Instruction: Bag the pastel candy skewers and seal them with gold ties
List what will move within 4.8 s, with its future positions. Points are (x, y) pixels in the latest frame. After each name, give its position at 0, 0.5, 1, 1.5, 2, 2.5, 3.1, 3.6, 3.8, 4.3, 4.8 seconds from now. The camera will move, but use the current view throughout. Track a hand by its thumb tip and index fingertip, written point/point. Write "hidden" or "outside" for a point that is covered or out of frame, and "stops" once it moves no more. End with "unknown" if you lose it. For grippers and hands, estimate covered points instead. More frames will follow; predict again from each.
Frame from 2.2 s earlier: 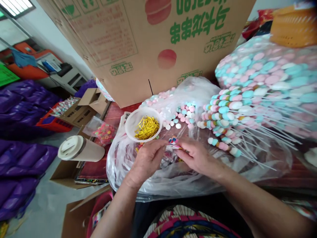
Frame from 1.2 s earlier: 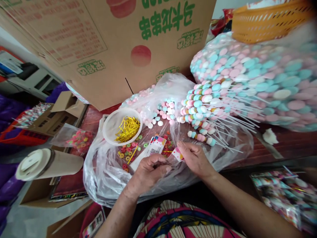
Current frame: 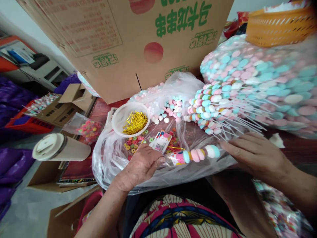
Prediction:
clear printed candy bag: (169, 160) (173, 163) (170, 157) (171, 165) (169, 160) (167, 173) (167, 162) (164, 169) (162, 181) (162, 175) (162, 177)
pastel candy skewer: (197, 155) (186, 158) (178, 156) (175, 164) (171, 159) (169, 171) (168, 162) (165, 167) (165, 177) (163, 173) (163, 176)
left hand: (163, 159)/(160, 165) (183, 172)/(184, 161) unknown
right hand: (232, 151)/(217, 147) (218, 149)/(204, 148) (204, 153)/(192, 154) (203, 153)/(191, 154) (192, 152)/(190, 157) (197, 157)/(191, 161) (189, 153)/(189, 159) (190, 147)/(194, 155) (190, 151)/(197, 159) (182, 151)/(187, 158) (178, 153)/(181, 157)

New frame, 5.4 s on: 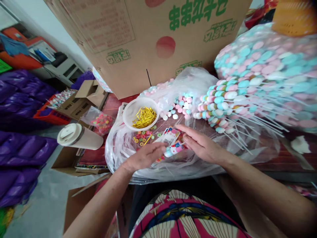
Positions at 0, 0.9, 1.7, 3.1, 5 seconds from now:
clear printed candy bag: (169, 152) (159, 168) (131, 168) (151, 179) hidden
pastel candy skewer: (169, 152) (159, 168) (131, 168) (152, 177) hidden
gold twist tie: (147, 141) (147, 141) (146, 147) (163, 160) hidden
left hand: (168, 148)/(171, 146) (167, 158)/(169, 166) (134, 169)/(138, 169) (155, 163)/(162, 154) (159, 134)/(161, 135)
right hand: (183, 138)/(174, 127) (163, 152)/(167, 158) (142, 151)/(146, 160) (155, 166)/(159, 173) (242, 152)/(235, 145)

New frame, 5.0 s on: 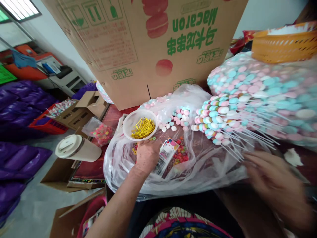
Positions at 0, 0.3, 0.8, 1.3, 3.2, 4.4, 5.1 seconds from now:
clear printed candy bag: (166, 155) (166, 155) (172, 144) (184, 154) (174, 150) (183, 164) (187, 168)
pastel candy skewer: hidden hidden hidden hidden (205, 146) (198, 160) (193, 168)
left hand: (159, 146)/(160, 147) (164, 147)/(162, 151) (169, 143)/(172, 142) (180, 153)/(182, 147) (163, 148)/(167, 152) (200, 178)/(196, 166) (206, 190)/(198, 149)
right hand: (239, 166)/(231, 158) (187, 151)/(182, 148) (178, 141)/(177, 146) (186, 152)/(190, 158) (242, 139)/(228, 140) (226, 158)/(217, 160) (211, 163)/(202, 164)

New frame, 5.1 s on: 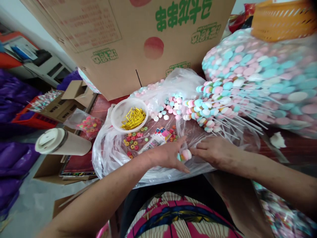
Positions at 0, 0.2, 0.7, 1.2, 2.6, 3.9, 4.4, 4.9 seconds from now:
clear printed candy bag: (177, 157) (166, 154) (167, 158) (173, 154) (169, 157) (171, 160) (164, 153) (152, 172)
pastel candy skewer: (182, 156) (176, 153) (175, 155) (181, 151) (180, 156) (173, 158) (164, 153) (152, 170)
left hand: (193, 177)/(189, 137) (169, 173)/(170, 151) (176, 181)/(168, 169) (178, 161)/(171, 151) (167, 158)/(164, 153) (174, 153)/(175, 162) (162, 148)/(162, 159) (163, 159)/(163, 166)
right hand: (200, 151)/(191, 152) (199, 152)/(190, 152) (201, 147)/(188, 146) (207, 146)/(195, 148) (202, 157)/(195, 160) (191, 147)/(177, 142) (180, 142)/(175, 129) (164, 153)/(162, 155)

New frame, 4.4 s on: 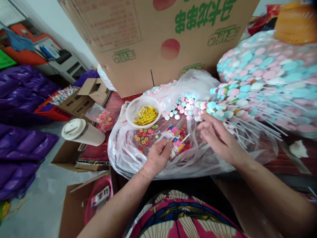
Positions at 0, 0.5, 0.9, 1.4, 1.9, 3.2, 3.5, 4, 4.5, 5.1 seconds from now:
clear printed candy bag: (175, 148) (163, 164) (166, 163) (150, 151) (148, 153) (155, 169) (158, 165) (182, 135) (184, 127) outside
pastel candy skewer: (175, 148) (164, 163) (166, 163) (150, 151) (148, 152) (156, 168) (159, 163) (182, 135) (184, 127) outside
gold twist tie: hidden hidden hidden hidden (175, 134) (161, 155) (162, 146) hidden hidden hidden
left hand: (174, 143)/(173, 154) (175, 153)/(175, 160) (168, 170)/(166, 175) (154, 148)/(156, 154) (154, 141)/(156, 143) (160, 157)/(164, 155) (162, 146)/(157, 140) (141, 132)/(166, 145) (156, 140)/(170, 156) (195, 155)/(190, 153)
right hand: (193, 138)/(189, 126) (176, 147)/(173, 150) (171, 165)/(171, 168) (174, 134)/(174, 138) (176, 138)/(173, 140) (162, 158)/(163, 164) (165, 147)/(169, 155) (179, 143)/(181, 152) (173, 144)/(180, 152) (299, 172)/(290, 163)

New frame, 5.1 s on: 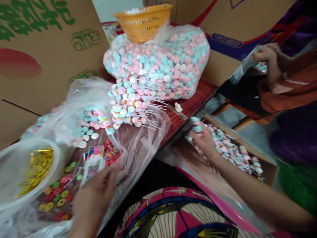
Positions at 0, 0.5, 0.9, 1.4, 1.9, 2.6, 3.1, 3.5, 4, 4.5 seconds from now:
clear printed candy bag: (93, 165) (94, 173) (80, 184) (86, 174) (76, 178) (53, 198) (60, 198) (82, 194) (90, 194) (83, 200)
pastel candy skewer: hidden hidden hidden hidden hidden (114, 130) (107, 159) (96, 178) (89, 195) (81, 202)
left hand: (121, 174)/(119, 174) (81, 174)/(87, 173) (80, 189)/(83, 182) (94, 180)/(95, 181) (74, 190)/(82, 196) (30, 224)/(58, 203) (34, 220)/(63, 202) (87, 212)/(86, 194) (102, 202)/(104, 193) (77, 202)/(90, 200)

